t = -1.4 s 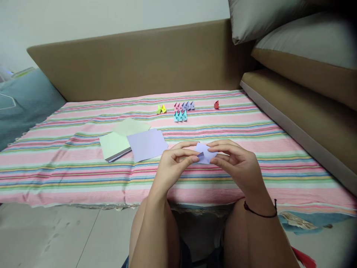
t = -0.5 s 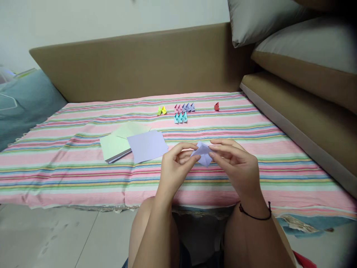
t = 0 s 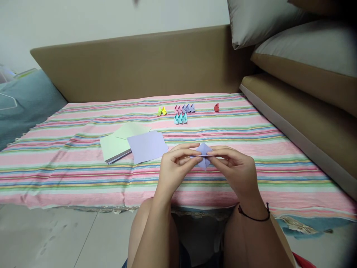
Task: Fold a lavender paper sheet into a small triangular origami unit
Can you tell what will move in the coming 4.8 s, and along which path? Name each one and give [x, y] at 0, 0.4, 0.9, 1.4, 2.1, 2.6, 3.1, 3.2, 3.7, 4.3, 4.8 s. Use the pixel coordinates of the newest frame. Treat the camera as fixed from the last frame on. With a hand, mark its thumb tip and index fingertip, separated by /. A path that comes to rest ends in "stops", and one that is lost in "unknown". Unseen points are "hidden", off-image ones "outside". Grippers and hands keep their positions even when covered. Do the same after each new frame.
folded lavender origami paper: [204, 155] [199, 149] [195, 155] [188, 136] [197, 138] [200, 135] [200, 137] [201, 138] [201, 139] [200, 136] [198, 138]
left hand: [202, 158]/[203, 154] [197, 150]/[190, 142] [196, 152]/[196, 147] [189, 133]/[184, 125] [198, 139]/[198, 137] [199, 140]/[199, 135] [199, 141]/[199, 136] [198, 140]/[198, 136] [199, 140]/[196, 137] [200, 139]/[197, 132] [198, 138]/[196, 135]
right hand: [210, 158]/[209, 155] [208, 158]/[206, 153] [201, 153]/[201, 153] [193, 138]/[194, 131] [205, 139]/[199, 138] [208, 138]/[203, 132] [207, 140]/[206, 136] [207, 139]/[207, 135] [206, 136]/[207, 136] [207, 136]/[207, 133] [208, 133]/[203, 133]

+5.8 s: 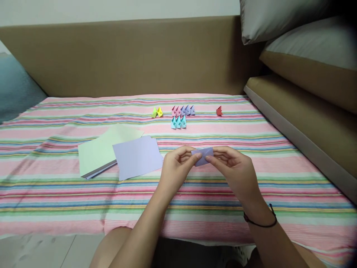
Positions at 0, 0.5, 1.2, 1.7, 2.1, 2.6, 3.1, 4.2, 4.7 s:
folded lavender origami paper: [202, 156] [206, 150] [202, 154] [206, 154] [202, 150] [211, 154] [210, 151] [207, 152] [206, 156]
left hand: [204, 155]/[201, 156] [201, 153]/[198, 141] [198, 151]/[195, 149] [204, 158]/[201, 147] [208, 157]/[207, 148] [206, 161]/[207, 158] [208, 161]/[208, 159] [207, 158]/[201, 158] [207, 157]/[201, 156]
right hand: [207, 158]/[208, 151] [215, 158]/[213, 158] [211, 157]/[211, 147] [211, 157]/[214, 142] [210, 157]/[205, 152] [219, 161]/[215, 158] [218, 157]/[213, 157] [212, 156]/[214, 156] [212, 156]/[216, 159]

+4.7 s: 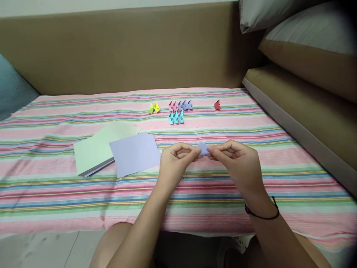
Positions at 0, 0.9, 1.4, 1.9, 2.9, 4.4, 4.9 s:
folded lavender origami paper: [203, 150] [201, 150] [201, 153] [200, 155] [199, 154] [196, 150] [198, 144]
left hand: [204, 151]/[198, 151] [200, 147]/[197, 147] [202, 151]/[201, 145] [197, 148]/[194, 141] [195, 146]/[191, 140] [192, 145]/[188, 140] [200, 150]/[195, 147]
right hand: [209, 150]/[213, 152] [206, 151]/[211, 151] [206, 153]/[213, 147] [213, 144]/[208, 152] [214, 143]/[204, 159] [188, 157]/[186, 168] [208, 145]/[205, 146]

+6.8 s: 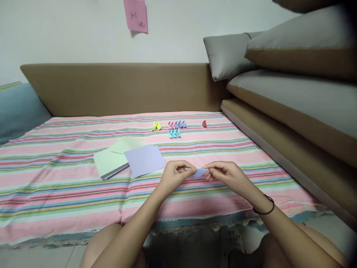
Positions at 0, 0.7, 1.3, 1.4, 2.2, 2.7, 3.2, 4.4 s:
folded lavender origami paper: [199, 173] [190, 183] [185, 180] [185, 179] [192, 174] [184, 174] [187, 174] [192, 179]
left hand: [198, 170]/[197, 172] [188, 182]/[192, 178] [186, 179]/[186, 180] [185, 178]/[185, 179] [174, 175]/[174, 175] [189, 178]/[186, 178] [185, 173]/[185, 171] [189, 173]/[189, 177]
right hand: [208, 171]/[202, 171] [194, 180]/[197, 187] [190, 178]/[192, 184] [188, 177]/[191, 185] [199, 174]/[200, 180] [190, 174]/[188, 175] [191, 175]/[186, 174] [193, 179]/[192, 182]

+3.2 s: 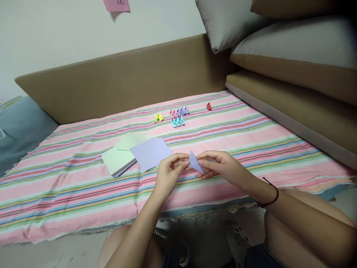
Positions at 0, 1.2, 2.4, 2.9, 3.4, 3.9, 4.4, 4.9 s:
folded lavender origami paper: [195, 162] [201, 167] [195, 163] [199, 162] [197, 162] [197, 162] stops
left hand: [193, 162]/[192, 159] [197, 160]/[198, 165] [198, 163]/[200, 157] [195, 156]/[205, 163] [197, 164]/[200, 156] [193, 162]/[197, 154] stops
right hand: [199, 162]/[194, 162] [202, 166]/[201, 170] [203, 161]/[201, 157] [201, 162]/[203, 165] [201, 163]/[198, 157] stops

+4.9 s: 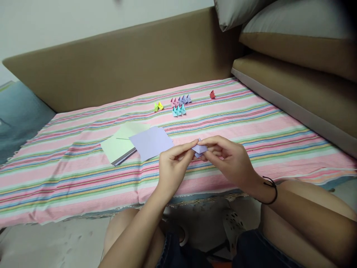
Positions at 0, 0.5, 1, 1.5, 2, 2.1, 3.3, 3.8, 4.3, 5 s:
folded lavender origami paper: [199, 148] [199, 149] [199, 151] [202, 150] [203, 150] [205, 148] [202, 149] [208, 156] [205, 156] [207, 153]
left hand: [196, 150]/[198, 140] [197, 149]/[197, 140] [203, 155]/[198, 141] [202, 152]/[199, 149] [204, 155]/[200, 151] [200, 148]/[201, 150] [202, 147]/[198, 154] [208, 153]/[206, 160] [209, 151]/[207, 152] [210, 156]/[212, 149]
right hand: [204, 152]/[199, 145] [202, 151]/[198, 144] [199, 151]/[198, 149] [201, 152]/[204, 152] [201, 152]/[203, 150] [203, 149]/[203, 146] [204, 153]/[203, 155] [207, 159]/[210, 166] [207, 156]/[207, 155] [210, 152]/[210, 154]

